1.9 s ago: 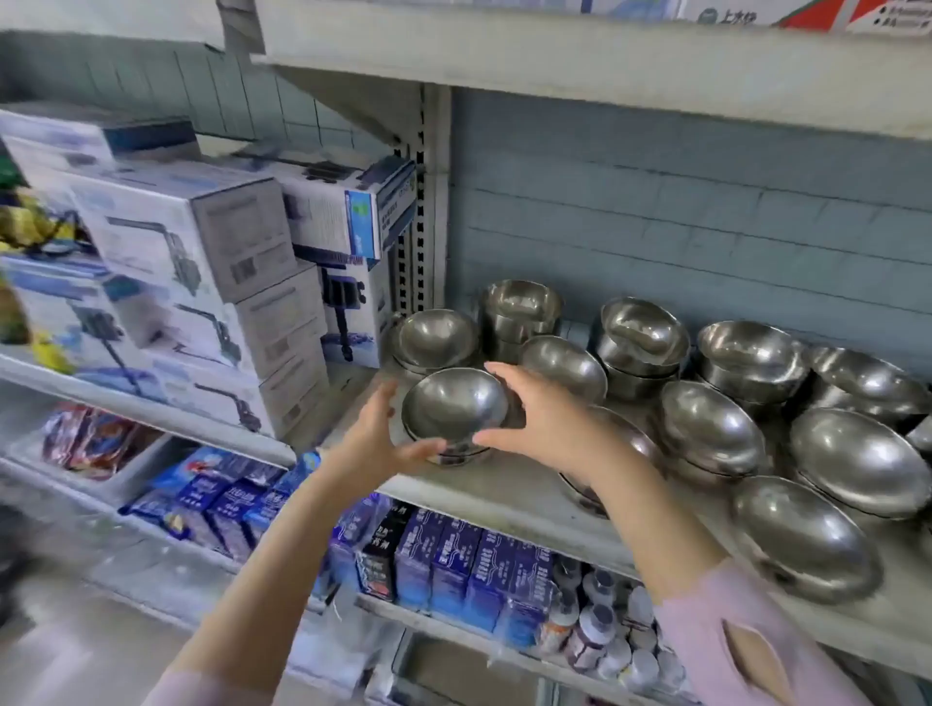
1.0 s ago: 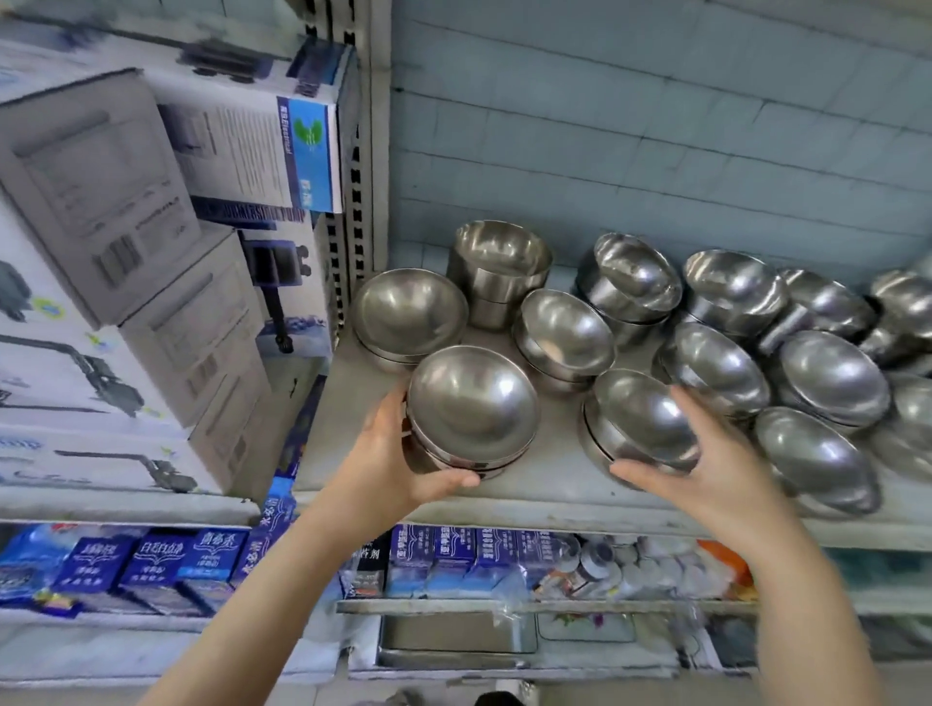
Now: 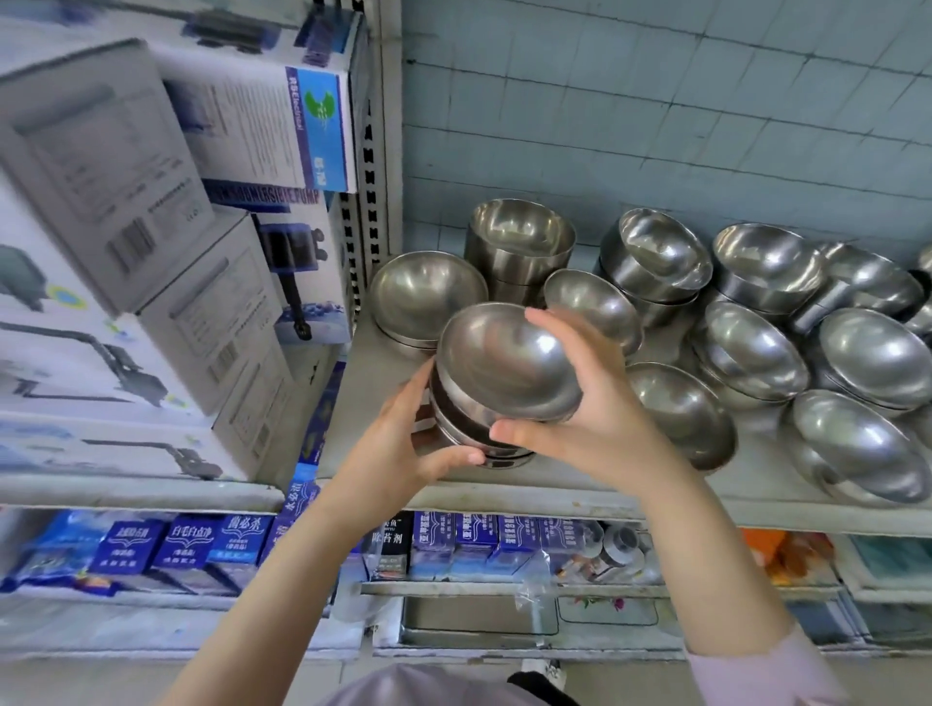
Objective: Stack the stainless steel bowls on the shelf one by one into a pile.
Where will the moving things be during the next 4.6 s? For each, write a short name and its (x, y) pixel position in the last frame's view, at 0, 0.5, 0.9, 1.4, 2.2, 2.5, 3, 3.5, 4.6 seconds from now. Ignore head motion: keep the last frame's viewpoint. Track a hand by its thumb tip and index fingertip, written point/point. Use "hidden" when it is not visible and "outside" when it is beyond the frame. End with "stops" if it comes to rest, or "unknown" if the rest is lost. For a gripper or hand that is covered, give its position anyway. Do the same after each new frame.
nested pair of steel bowls: (473, 441) (466, 443) (494, 452) (496, 451) (486, 450) (489, 449) (493, 449) (494, 452) (466, 455)
steel bowl: (508, 367) (501, 378) (502, 379) (498, 380) (483, 431) (488, 432) (489, 434) (489, 438) (460, 440)
steel bowl: (679, 416) (679, 416) (679, 416) (672, 420) (512, 362) (509, 363) (497, 363) (494, 365) (463, 423)
steel bowl: (594, 309) (594, 309) (594, 309) (594, 309) (594, 309) (594, 309) (593, 314) (605, 308) (465, 348)
left hand: (491, 456)/(453, 359) (485, 457)/(451, 358) (486, 459)/(450, 358) (482, 460)/(449, 368) (488, 460)/(449, 360) (488, 459)/(445, 360) (484, 455)/(440, 369) (478, 456)/(438, 369) (465, 460)/(397, 381)
right hand: (489, 436)/(522, 311) (483, 459)/(510, 322) (640, 445)/(715, 349) (641, 466)/(717, 384) (508, 435)/(549, 314) (526, 428)/(565, 297) (584, 354)/(626, 292) (605, 345)/(651, 270) (595, 289)/(546, 267)

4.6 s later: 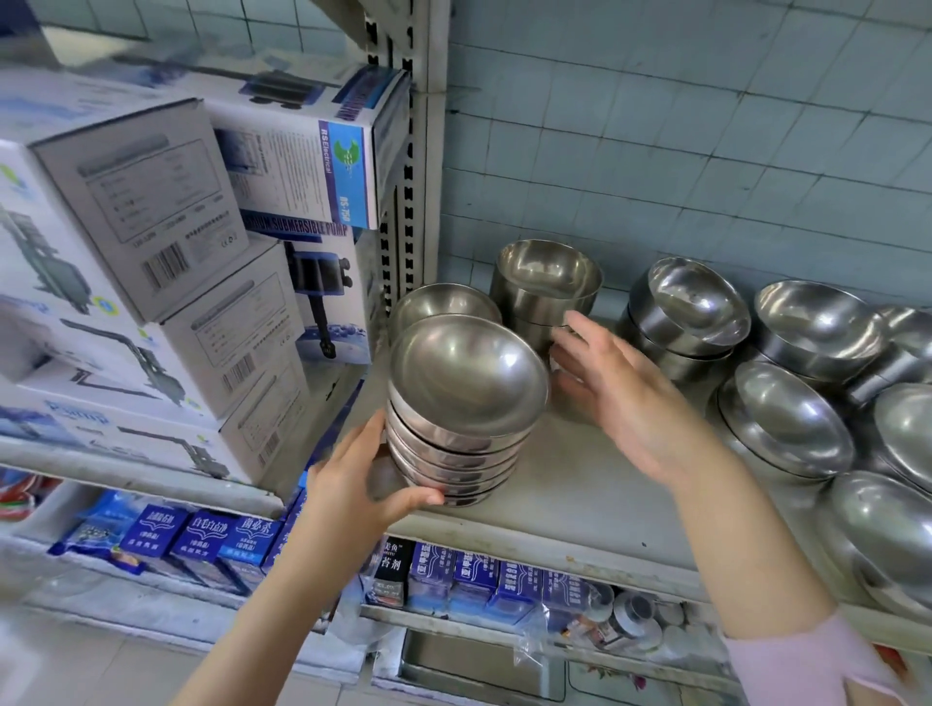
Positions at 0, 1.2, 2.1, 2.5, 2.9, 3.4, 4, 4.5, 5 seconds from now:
nested pair of steel bowls: (454, 489) (416, 485) (427, 444) (440, 417) (450, 421) stops
steel bowl: (454, 473) (415, 469) (428, 430) (443, 402) hidden hidden hidden hidden hidden
steel bowl: (456, 456) (414, 452) (431, 413) (446, 385) hidden hidden hidden hidden hidden
steel bowl: (467, 381) (414, 378) (442, 347) (455, 326) stops
nested pair of steel bowls: (443, 304) (468, 314) (648, 365) (595, 471) (593, 478) (626, 477) (605, 474) (565, 470) (570, 471)
steel bowl: (565, 396) (565, 396) (565, 396) (565, 396) (565, 396) (565, 396) (565, 396) (565, 396) (643, 385)
left hand: (447, 494)/(401, 407) (402, 493)/(364, 420) (423, 456)/(393, 385) (447, 433)/(403, 369) (579, 572)/(523, 435) (609, 560)/(535, 413) (585, 560)/(516, 421) (548, 556)/(495, 430) (551, 557)/(505, 435)
right hand: (586, 337)/(558, 310) (505, 351)/(504, 333) (706, 408)/(704, 387) (656, 486)/(665, 464) (643, 473)/(646, 430) (622, 548)/(655, 388) (626, 538)/(638, 390) (621, 398)/(664, 338) (612, 422)/(665, 364)

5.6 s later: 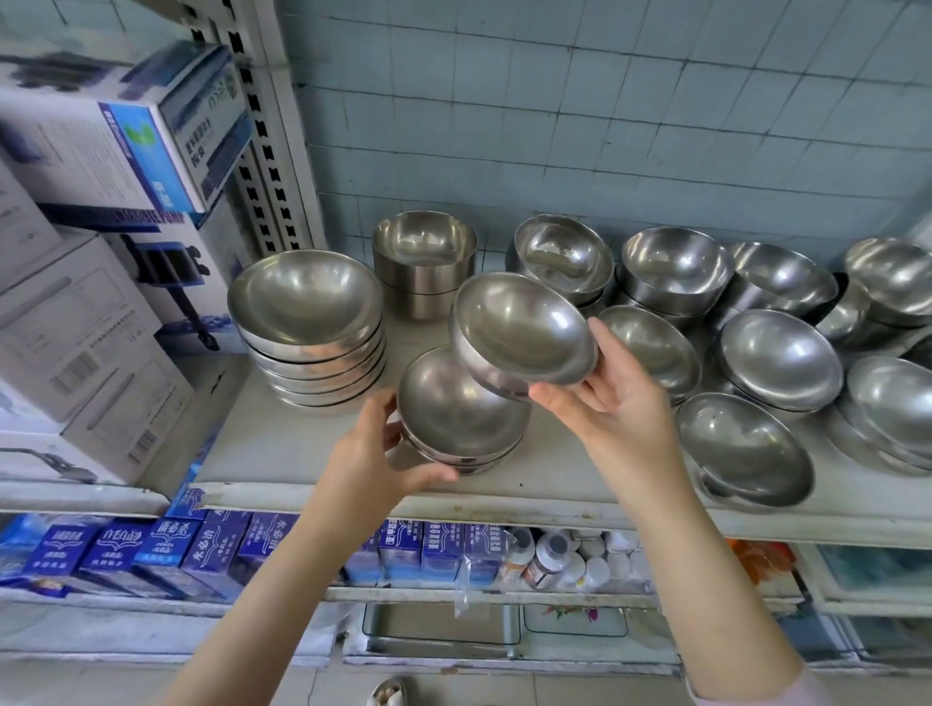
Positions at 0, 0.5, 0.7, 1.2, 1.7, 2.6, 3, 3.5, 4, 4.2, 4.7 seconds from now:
nested pair of steel bowls: (459, 415) (476, 427) (476, 429) (491, 418) (496, 419) (490, 422) (494, 421) (497, 419) (497, 422) (491, 421) (484, 419)
steel bowl: (521, 333) (490, 368) (493, 369) (499, 364) (498, 364) (486, 402) (497, 404) (495, 403) (496, 405) (491, 403) (485, 401)
steel bowl: (652, 348) (652, 348) (652, 348) (652, 348) (636, 343) (487, 343) (502, 344) (500, 343) (499, 345) (494, 344) (483, 386)
steel bowl: (611, 383) (611, 383) (611, 383) (611, 383) (611, 383) (611, 383) (611, 383) (638, 363) (630, 375) (631, 324) (476, 331)
left hand: (463, 482)/(412, 395) (492, 450)/(431, 362) (494, 447)/(431, 355) (502, 442)/(447, 357) (500, 444)/(445, 357) (501, 438)/(444, 360) (500, 438)/(441, 357) (502, 442)/(436, 361) (503, 440)/(437, 360) (504, 440)/(436, 362) (495, 434)/(433, 359)
right hand: (531, 397)/(563, 321) (486, 420)/(548, 336) (489, 422)/(549, 343) (607, 357)/(681, 299) (604, 372)/(662, 290) (474, 400)/(497, 272) (590, 324)/(615, 247) (607, 397)/(639, 301) (599, 401)/(642, 314) (598, 351)/(640, 244) (462, 369)/(501, 248)

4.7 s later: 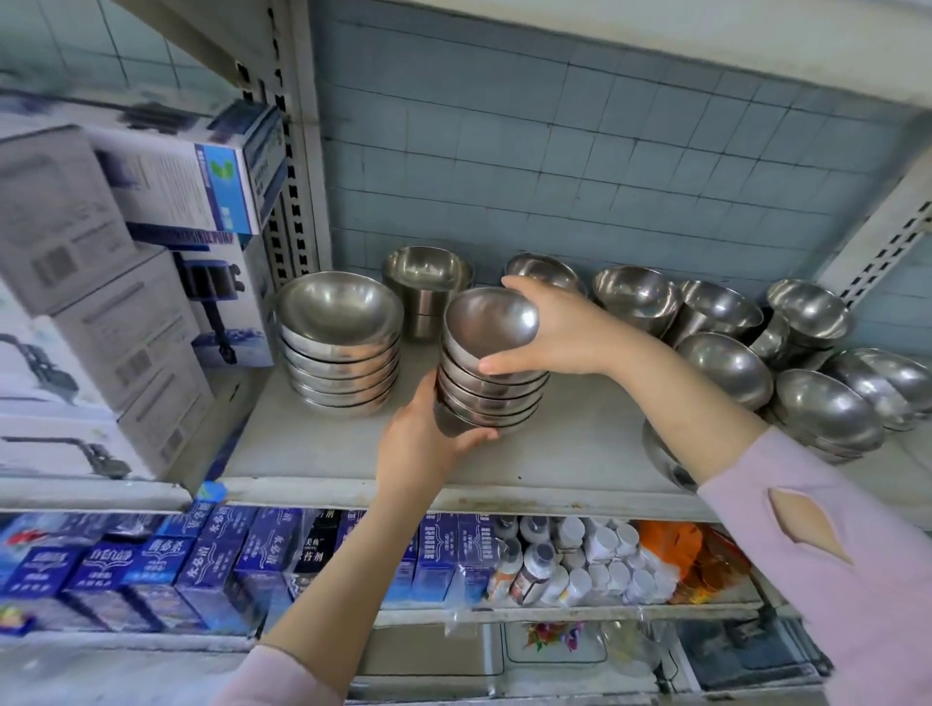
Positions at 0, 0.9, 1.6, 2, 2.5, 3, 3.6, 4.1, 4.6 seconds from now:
nested pair of steel bowls: (489, 416) (460, 413) hidden hidden hidden hidden hidden hidden hidden
steel bowl: (489, 402) (459, 400) hidden hidden hidden hidden hidden hidden hidden
steel bowl: (489, 386) (459, 386) hidden hidden hidden hidden hidden hidden hidden
steel bowl: (492, 332) (457, 337) stops
steel bowl: (666, 457) (701, 446) (633, 408) (633, 409) (629, 412) (613, 441) (634, 441) (636, 442) (605, 446)
steel bowl: (724, 370) (724, 370) (724, 370) (719, 369) (698, 352) (647, 394) (641, 398) (639, 399) (607, 402)
steel bowl: hidden (744, 398) (744, 398) (744, 398) (744, 398) (744, 398) (744, 398) (722, 382) (705, 398)
left hand: (499, 430)/(441, 368) (495, 460)/(437, 435) (679, 455)/(595, 384) (676, 460)/(595, 381) (659, 459)/(602, 389) (653, 457)/(593, 397) (665, 458)/(591, 392) (661, 459)/(592, 394) (626, 465)/(561, 402)
right hand: (478, 366)/(503, 273) (702, 455)/(756, 422) (752, 385)/(770, 324) (713, 405)/(731, 330) (707, 392)/(701, 308) (654, 442)/(645, 357) (679, 421)/(669, 332) (712, 412)/(716, 341) (701, 436)/(680, 347)

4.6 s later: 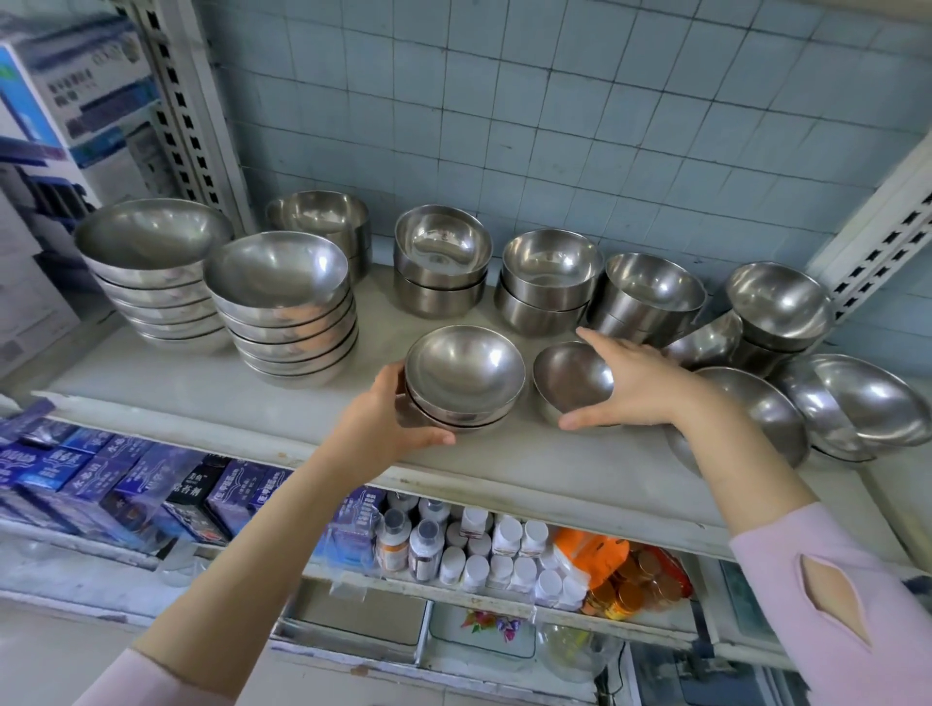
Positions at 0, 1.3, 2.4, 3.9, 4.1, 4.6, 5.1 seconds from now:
steel bowl: (459, 421) (458, 413) (516, 418) (422, 401) stops
steel bowl: (465, 373) (461, 402) (519, 407) (422, 389) stops
steel bowl: (572, 381) (469, 355) (532, 358) (422, 378) stops
steel bowl: (757, 413) (757, 413) (700, 373) (424, 338) stops
steel bowl: (705, 449) (705, 449) (705, 449) (705, 449) (705, 449) (732, 433) (732, 442)
left hand: (457, 442)/(417, 366) (461, 430)/(419, 361) (517, 440)/(481, 365) (541, 482)/(527, 428) (663, 490)/(626, 405) (722, 479)/(671, 400) (596, 448)/(566, 396)
right hand: (560, 425)/(579, 323) (573, 356)/(654, 289) (645, 389)/(714, 322) (666, 324)/(696, 299) (707, 338)/(749, 301) (676, 361)/(727, 317) (702, 355)/(737, 295)

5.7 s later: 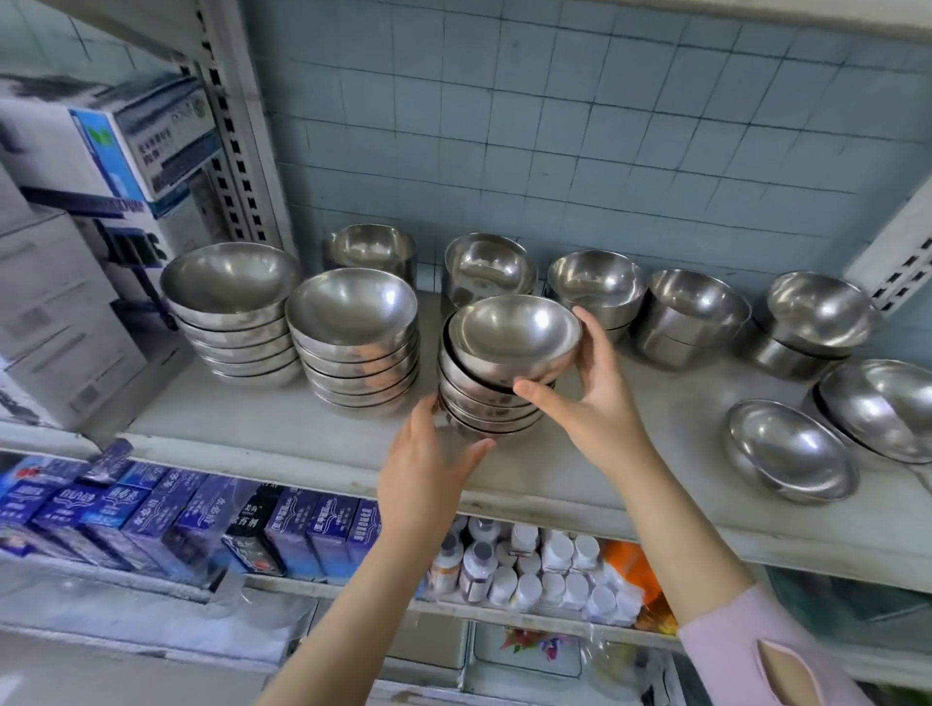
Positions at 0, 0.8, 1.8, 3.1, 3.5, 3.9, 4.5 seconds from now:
steel bowl: (791, 451) (791, 451) (782, 435) (663, 452) stops
steel bowl: (894, 406) (894, 406) (915, 404) (648, 405) stops
steel bowl: (849, 416) (849, 416) (849, 416) (849, 416) (849, 416) (821, 407) (782, 406)
left hand: (494, 441)/(429, 393) (510, 473)/(482, 455) (788, 496)/(718, 402) (663, 472)/(591, 403) (658, 473)/(590, 404) (651, 474)/(589, 403) (660, 472)/(592, 399)
right hand: (513, 388)/(564, 307) (702, 426)/(731, 378) (917, 447)/outside (683, 458)/(699, 370) (840, 404)/outside (809, 424)/(863, 377) (771, 451)/(816, 362)

